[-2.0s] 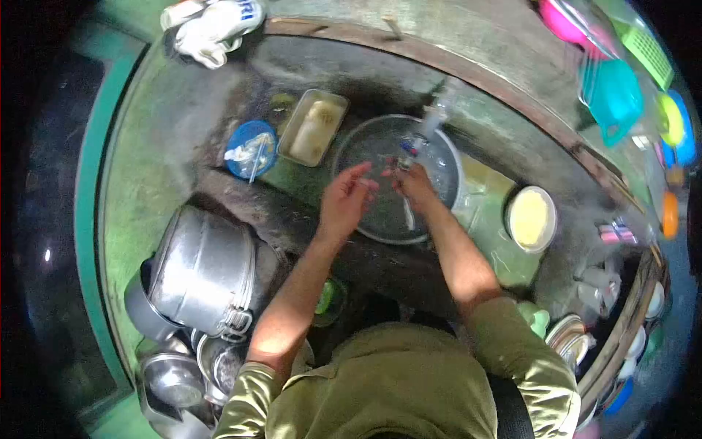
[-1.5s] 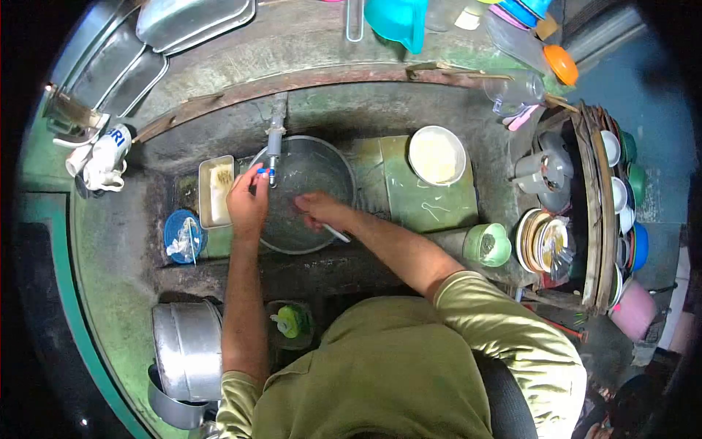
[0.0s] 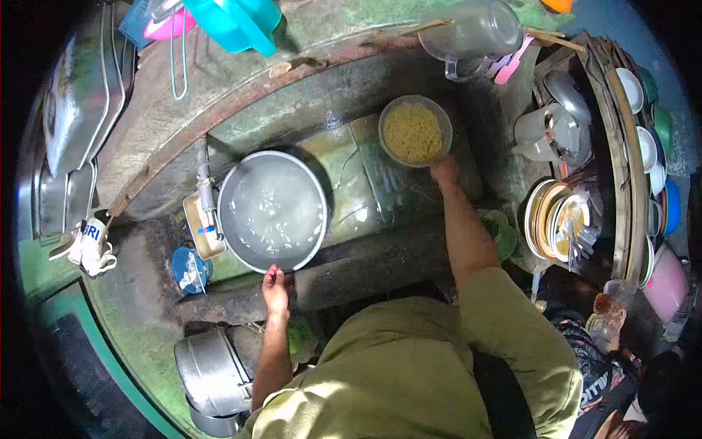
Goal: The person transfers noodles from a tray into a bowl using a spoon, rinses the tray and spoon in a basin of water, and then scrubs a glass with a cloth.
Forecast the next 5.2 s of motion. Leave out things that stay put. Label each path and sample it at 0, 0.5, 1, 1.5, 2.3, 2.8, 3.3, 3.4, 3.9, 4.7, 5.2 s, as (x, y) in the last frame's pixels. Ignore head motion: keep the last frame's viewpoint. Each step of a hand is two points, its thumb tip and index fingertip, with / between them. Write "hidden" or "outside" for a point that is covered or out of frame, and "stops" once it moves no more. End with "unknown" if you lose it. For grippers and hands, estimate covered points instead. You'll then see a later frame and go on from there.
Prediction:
white colander of noodles: (415, 131) (413, 130) (395, 200) (412, 328) (436, 382) (403, 410) (391, 407) (389, 402) (385, 401) (440, 399) (459, 403)
left hand: (279, 268)/(276, 262) (302, 278)/(300, 270) (329, 223)/(328, 213) (369, 304)/(371, 286) (395, 381)/(393, 369) (347, 416)/(352, 402) (339, 408)/(341, 393) (337, 401)/(340, 386) (334, 404)/(334, 387) (412, 395)/(422, 378) (444, 392)/(451, 377)
right hand: (429, 153)/(435, 151) (418, 148)/(419, 145) (413, 216)/(414, 205) (439, 345)/(437, 327) (467, 371)/(470, 360) (446, 399)/(443, 391) (438, 396)/(435, 385) (436, 393)/(432, 380) (429, 391)/(426, 378) (494, 385)/(482, 374) (512, 391)/(501, 378)

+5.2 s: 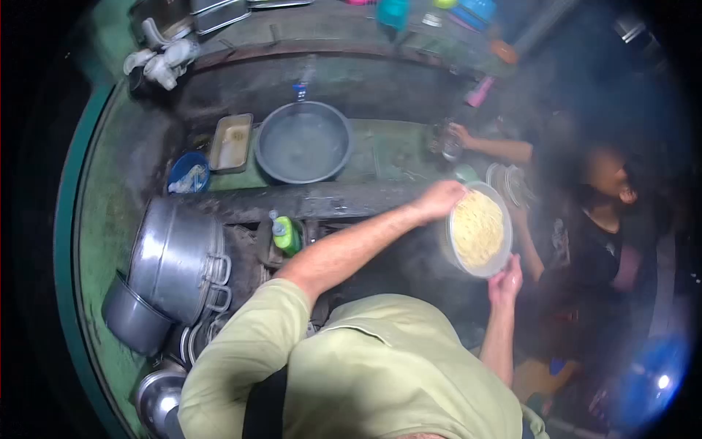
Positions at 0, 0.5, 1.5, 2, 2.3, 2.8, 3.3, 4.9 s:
white colander of noodles: (477, 229) (465, 230) (446, 231) (464, 234) (485, 243) (520, 249) (552, 262) hidden
left hand: (465, 188)/(465, 193) (449, 190)/(450, 193) (422, 202)/(425, 197) (444, 206)/(444, 199) (471, 212)/(471, 207) (518, 220)/(514, 217) (542, 225)/(543, 222) (297, 153)/(296, 151)
right hand: (517, 253)/(502, 245) (508, 246)/(493, 242) (482, 250)/(474, 246) (497, 253)/(490, 248) (515, 261)/(509, 256) (545, 276)/(538, 269) (562, 305)/(561, 296) (430, 150)/(429, 153)

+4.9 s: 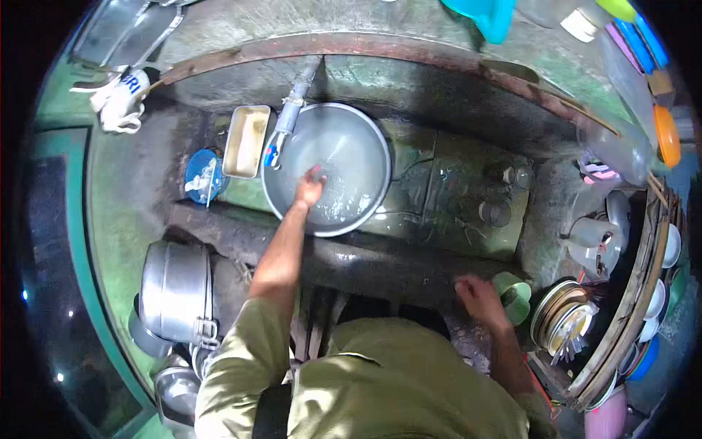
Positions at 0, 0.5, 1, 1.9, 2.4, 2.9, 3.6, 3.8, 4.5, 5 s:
metal spoon: hidden hidden (354, 210) (377, 270) (370, 280) (361, 284) (388, 272) (395, 275) (476, 284) (477, 264)
green scrubbing cloth: hidden hidden hidden (500, 313) (485, 330) (501, 311) (512, 323) (519, 324) (524, 272) (527, 263)
left hand: (315, 171)/(315, 166) (331, 192)/(329, 189) (337, 198)/(331, 192) (349, 269)/(349, 261) (343, 282)/(330, 270) (325, 291)/(316, 275) (356, 257)/(348, 241) (380, 238)/(381, 221) (464, 296)/(478, 271) (448, 297)/(459, 272)
right hand: (459, 283)/(461, 277) (440, 304)/(444, 299) (492, 294)/(494, 287) (509, 293)/(511, 294) (492, 305)/(494, 303) (510, 300)/(514, 299) (517, 304)/(515, 296) (527, 299)/(524, 297) (505, 234)/(507, 235) (508, 219)/(501, 219)

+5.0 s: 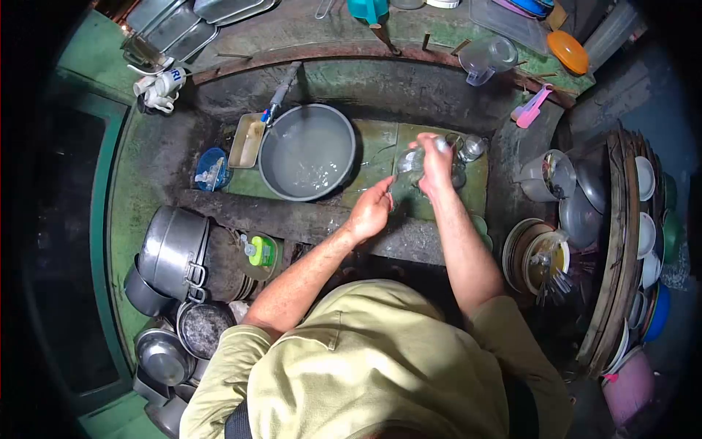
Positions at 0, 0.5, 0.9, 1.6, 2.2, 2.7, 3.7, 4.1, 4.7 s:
metal spoon: (406, 166) (375, 152) (339, 160) (371, 184) (409, 184) (392, 179) hidden hidden hidden
green scrubbing cloth: (439, 147) (368, 184) (342, 198) (408, 186) (440, 157) (409, 174) (389, 173) (383, 172) (401, 209)
clear drinking glass: (423, 176) (423, 176) (423, 176) (423, 176) hidden hidden (426, 182) (371, 168) (313, 161)
left hand: (388, 195)/(395, 177) (366, 182)/(371, 186) (337, 155)/(347, 163) (358, 169)/(367, 176) (394, 198)/(403, 183) (385, 185)/(395, 183) (287, 164)/(285, 158) (339, 172)/(333, 149) (324, 164)/(315, 150)
right hand: (425, 133)/(420, 134) (373, 156)/(364, 162) (336, 176)/(333, 179) (402, 182)/(406, 178) (422, 150)/(425, 147) (410, 141)/(404, 149) (417, 182)/(426, 185) (371, 169)/(376, 173) (389, 199)/(393, 206)

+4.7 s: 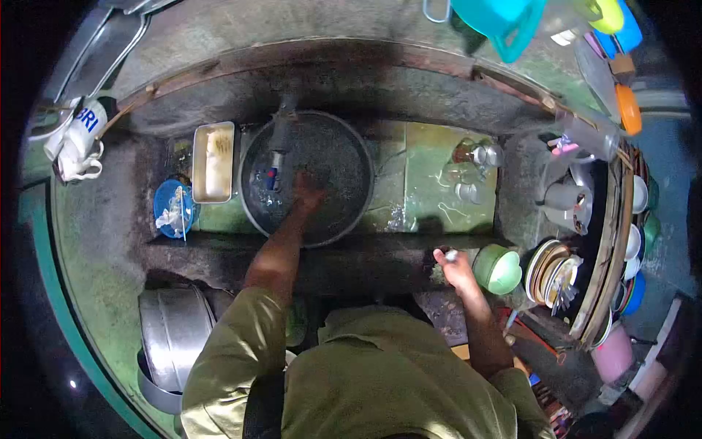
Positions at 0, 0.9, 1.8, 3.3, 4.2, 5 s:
green scrubbing cloth: (448, 258) (476, 267) (467, 264) (570, 338) (505, 289) (507, 259)
clear drinking glass: (308, 182) (300, 186) (283, 194) (530, 347) (287, 204) (507, 278)
left hand: (326, 187)/(310, 168) (321, 188)/(290, 170) (304, 189)/(264, 173) (483, 336)/(509, 289) (304, 197)/(273, 178) (476, 267)/(486, 235)
right hand: (435, 248)/(435, 252) (462, 262)/(459, 258) (452, 256)/(449, 253) (566, 344)/(581, 331) (525, 271)/(526, 261) (504, 272)/(510, 254)

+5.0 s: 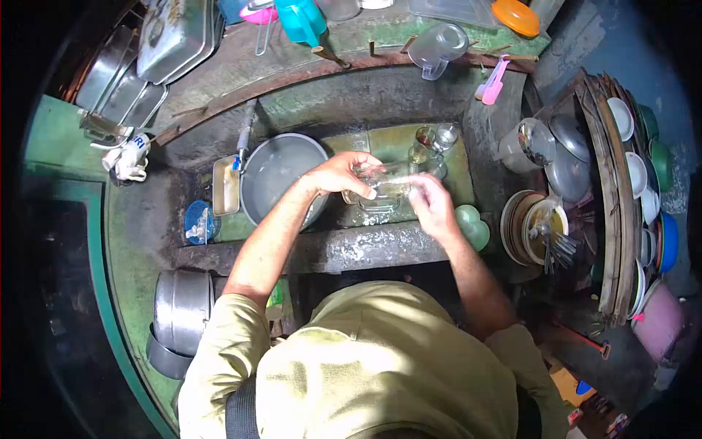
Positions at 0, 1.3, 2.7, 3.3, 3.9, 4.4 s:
green scrubbing cloth: (408, 184) (374, 179) (340, 178) (341, 186) (405, 171) (368, 183)
clear drinking glass: (378, 182) (351, 171) (323, 186) (298, 186) (285, 208) hidden
clear drinking glass: (419, 154) (419, 154) (419, 154) (419, 154) (397, 164) (351, 165)
left hand: (371, 194)/(381, 168) (352, 182)/(346, 144) (315, 195)/(323, 182) (297, 179)/(299, 180) (289, 202)/(278, 201) (337, 175)/(326, 156)
right hand: (412, 199)/(409, 178) (370, 197)/(364, 169) (328, 164)/(337, 163) (345, 177)/(347, 174) (397, 163)/(404, 172) (381, 162)/(368, 167)

